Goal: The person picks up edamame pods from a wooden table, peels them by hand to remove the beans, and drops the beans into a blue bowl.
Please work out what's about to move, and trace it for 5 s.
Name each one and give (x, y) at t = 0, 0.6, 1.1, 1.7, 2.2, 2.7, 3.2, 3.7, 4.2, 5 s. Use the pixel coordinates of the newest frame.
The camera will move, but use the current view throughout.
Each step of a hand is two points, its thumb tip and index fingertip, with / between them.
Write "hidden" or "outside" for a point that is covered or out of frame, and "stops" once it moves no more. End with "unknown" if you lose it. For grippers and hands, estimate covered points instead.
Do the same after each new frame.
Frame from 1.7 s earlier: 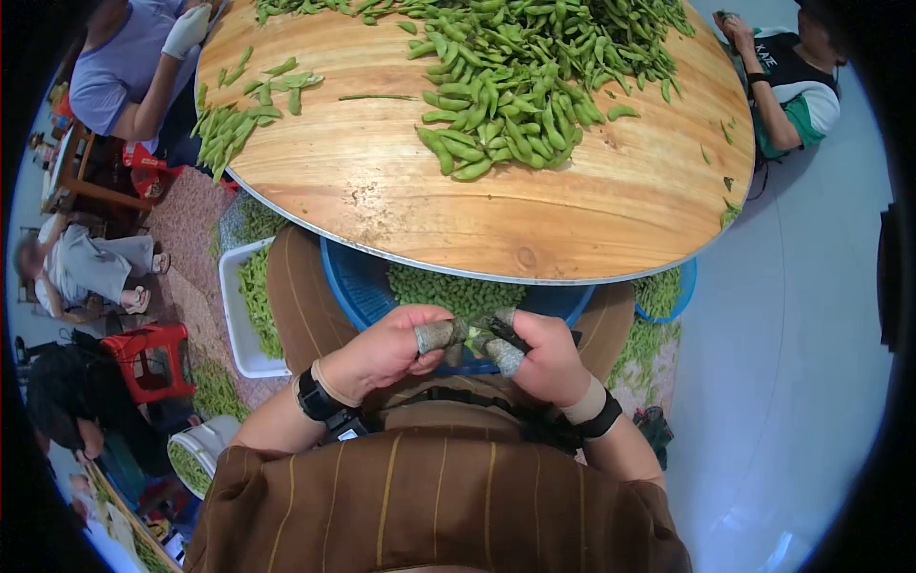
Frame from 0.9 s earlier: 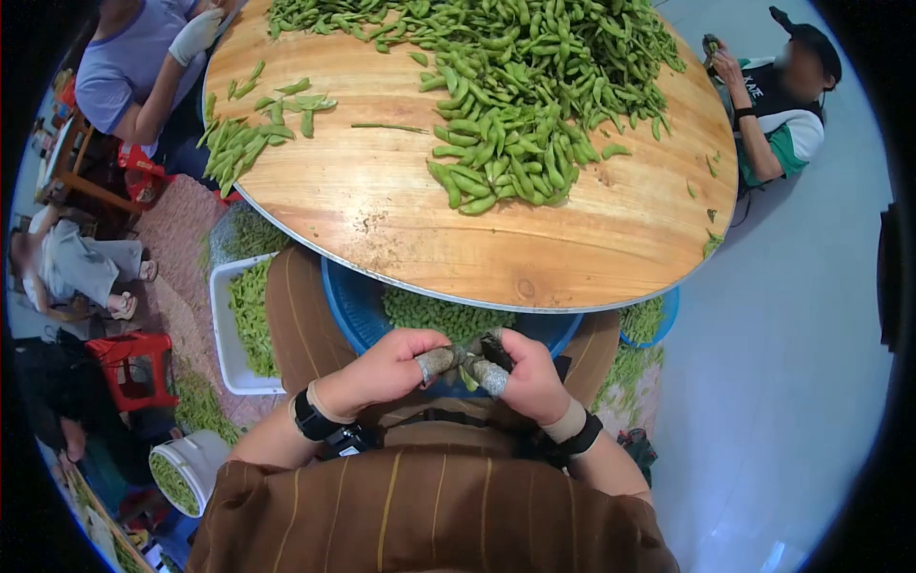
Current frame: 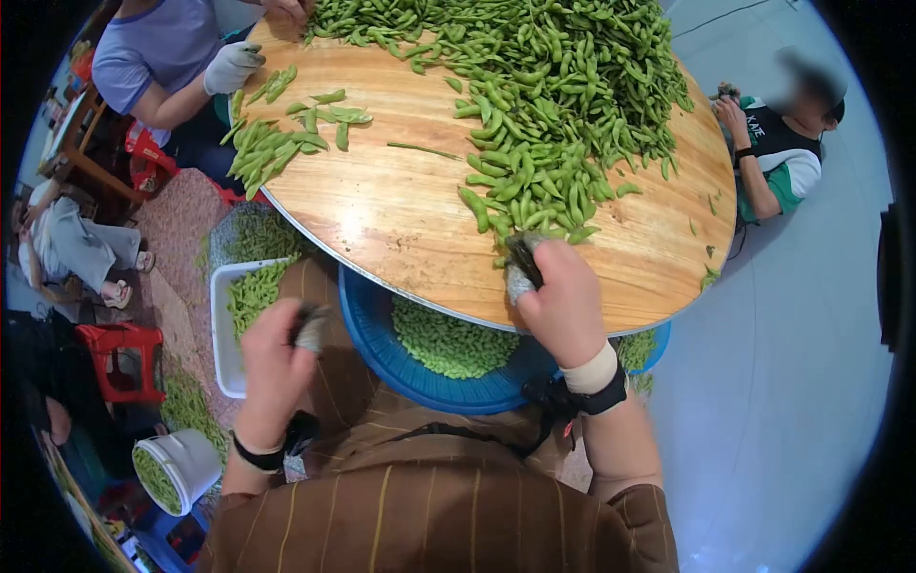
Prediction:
green edamame pod: (505, 255) (518, 320) (520, 318) (512, 346) (508, 349) (501, 363) (478, 364) hidden hidden hidden
green edamame pod: hidden (542, 239) (542, 239) (542, 239) (542, 239) (542, 239) (542, 239) (551, 246) (524, 333) (508, 328)
left hand: (315, 323)/(307, 314) (507, 342)/(516, 348) (500, 342)/(504, 329) (496, 372)/(498, 356) (492, 358)/(501, 365) (480, 381)/(490, 384) (447, 381)/(467, 364) (249, 328)/(241, 291) (500, 346)/(512, 362) (486, 351)/(492, 330)
right hand: (527, 276)/(525, 250) (545, 347)/(549, 313) (542, 354)/(529, 313) (539, 361)/(517, 344) (533, 377)/(515, 358) (526, 378)/(540, 364) (509, 374)/(517, 359) (563, 275)/(570, 254) (538, 351)/(536, 318) (535, 359)/(517, 332)

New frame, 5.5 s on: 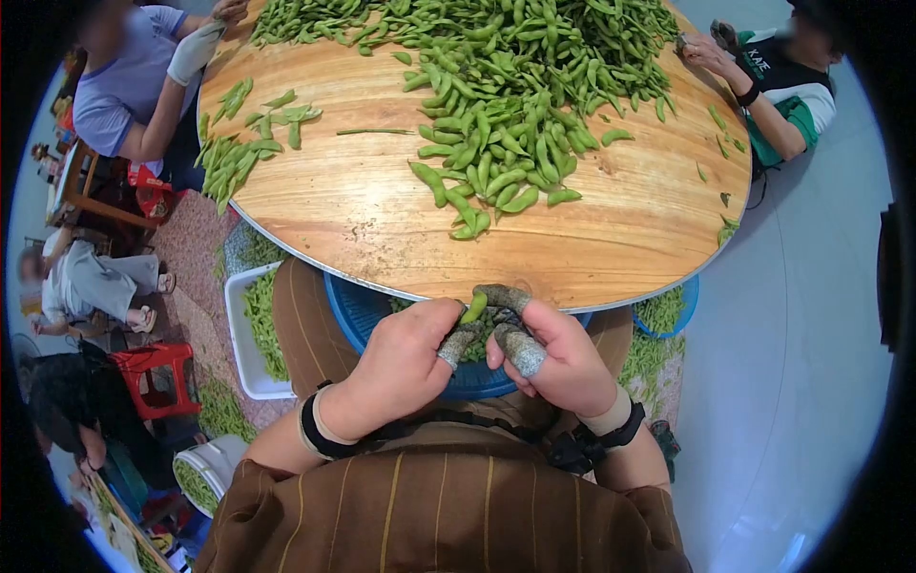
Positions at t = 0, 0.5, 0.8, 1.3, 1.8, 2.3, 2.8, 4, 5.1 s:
green edamame pod: (474, 308) (480, 335) (475, 332) (484, 352) (473, 371) (456, 368) (451, 349) hidden hidden
green edamame pod: hidden hidden hidden hidden hidden hidden hidden (474, 231) (430, 302)
left hand: (450, 345)/(460, 320) (469, 362)/(478, 372) (469, 357)/(475, 346) (463, 349)/(471, 379) (458, 357)/(454, 371) (447, 341)/(447, 368) (444, 334)/(446, 367) (236, 516)/(294, 498) (424, 325)/(446, 315)
right hand: (504, 345)/(478, 305) (500, 351)/(477, 341) (504, 355)/(482, 340) (486, 365)/(492, 345) (486, 375)/(474, 357) (468, 379)/(461, 365) (457, 359)/(471, 346) (493, 262)/(497, 234) (474, 344)/(475, 310)

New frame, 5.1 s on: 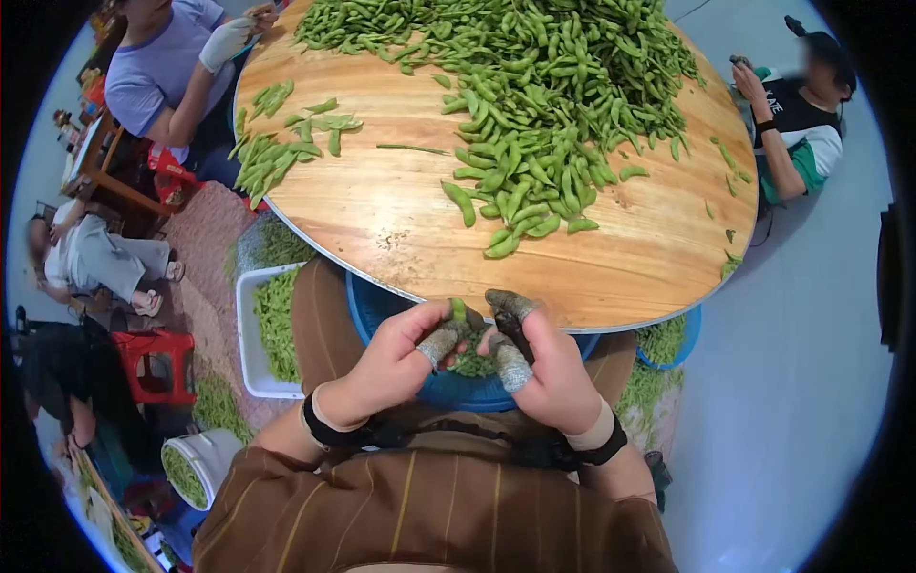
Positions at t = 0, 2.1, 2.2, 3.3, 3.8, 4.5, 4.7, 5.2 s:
green edamame pod: (458, 312) (489, 349) (487, 339) (481, 366) (482, 367) (472, 354) (473, 361) (332, 313)
left hand: (450, 333)/(471, 325) (464, 345)/(480, 370) (467, 341)/(476, 360) (460, 390)/(462, 366) (463, 384)/(470, 364) (451, 361)/(463, 355) (450, 371)/(470, 360) (308, 341)/(316, 306)
right hand: (495, 354)/(498, 322) (501, 369)/(480, 338) (504, 369)/(484, 341) (490, 378)/(487, 366) (489, 377)/(485, 363) (509, 369)/(515, 351) (496, 375)/(501, 357) (505, 295)/(521, 279)

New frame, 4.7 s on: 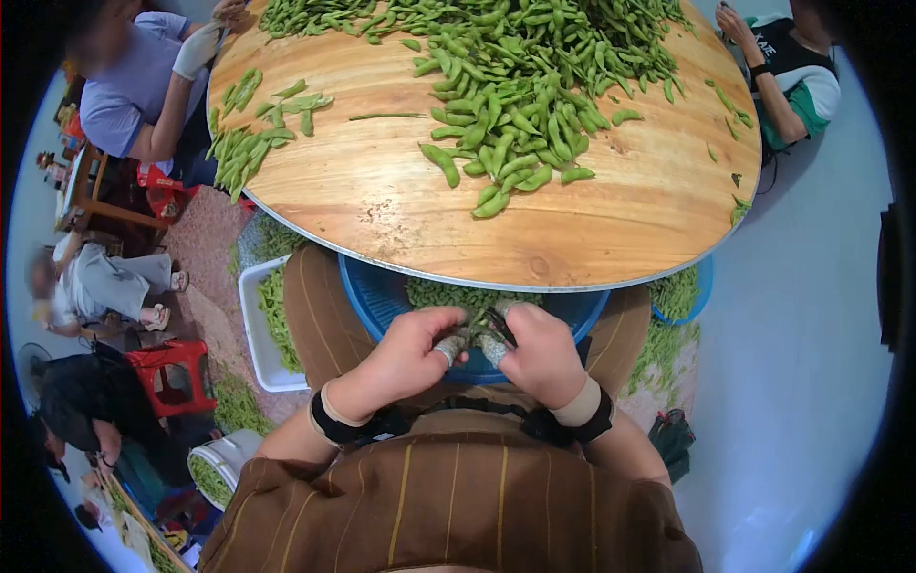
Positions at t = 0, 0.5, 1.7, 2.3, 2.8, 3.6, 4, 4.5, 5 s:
green edamame pod: (474, 331) (321, 297) hidden hidden hidden hidden hidden hidden hidden
green edamame pod: (491, 206) (491, 206) (490, 277) (486, 306) (482, 317) (487, 356) (422, 304) hidden hidden
green edamame pod: (534, 179) (534, 179) (534, 179) (534, 179) (534, 179) (534, 179) (534, 179) (513, 237) (500, 277)
left hand: (451, 344)/(471, 331) (301, 329)/(305, 292) (472, 307)/(482, 300) (476, 335)/(476, 334) (470, 338)/(481, 348) (482, 381)/(468, 381) (415, 327)/(424, 337) (300, 312)/(281, 288) (487, 303)/(499, 290)
right hand: (500, 344)/(503, 324) (497, 256)/(513, 237) (510, 315)/(490, 264) (506, 321)/(482, 302) (509, 338)/(492, 322) (497, 354)/(502, 350) (524, 246)/(533, 228) (535, 224)/(547, 200) (528, 321)/(509, 277)

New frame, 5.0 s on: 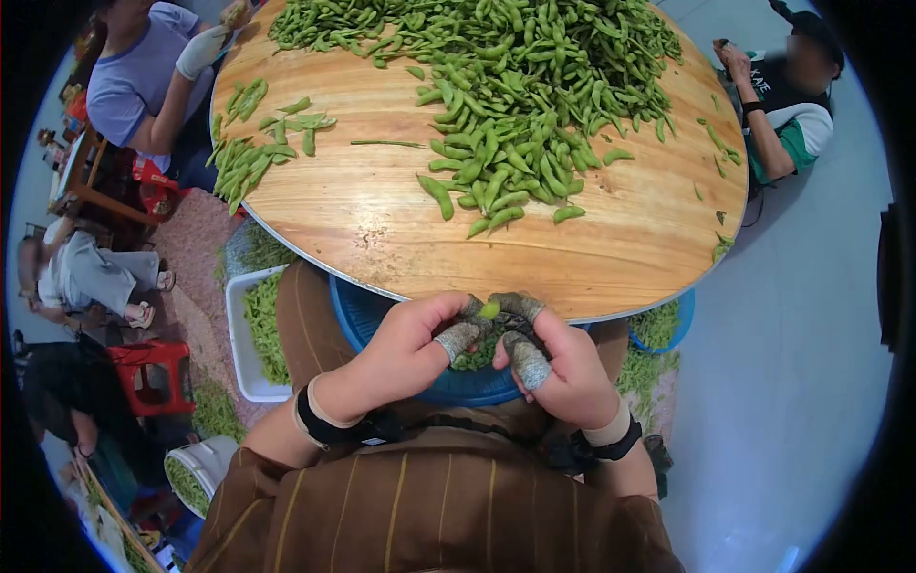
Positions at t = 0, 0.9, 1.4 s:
green edamame pod: (488, 309) (486, 360) (464, 342)
left hand: (474, 333)/(486, 321) (465, 349)/(476, 362) (447, 340)/(445, 356)
right hand: (512, 352)/(497, 310) (491, 375)/(499, 354) (477, 367)/(485, 347)

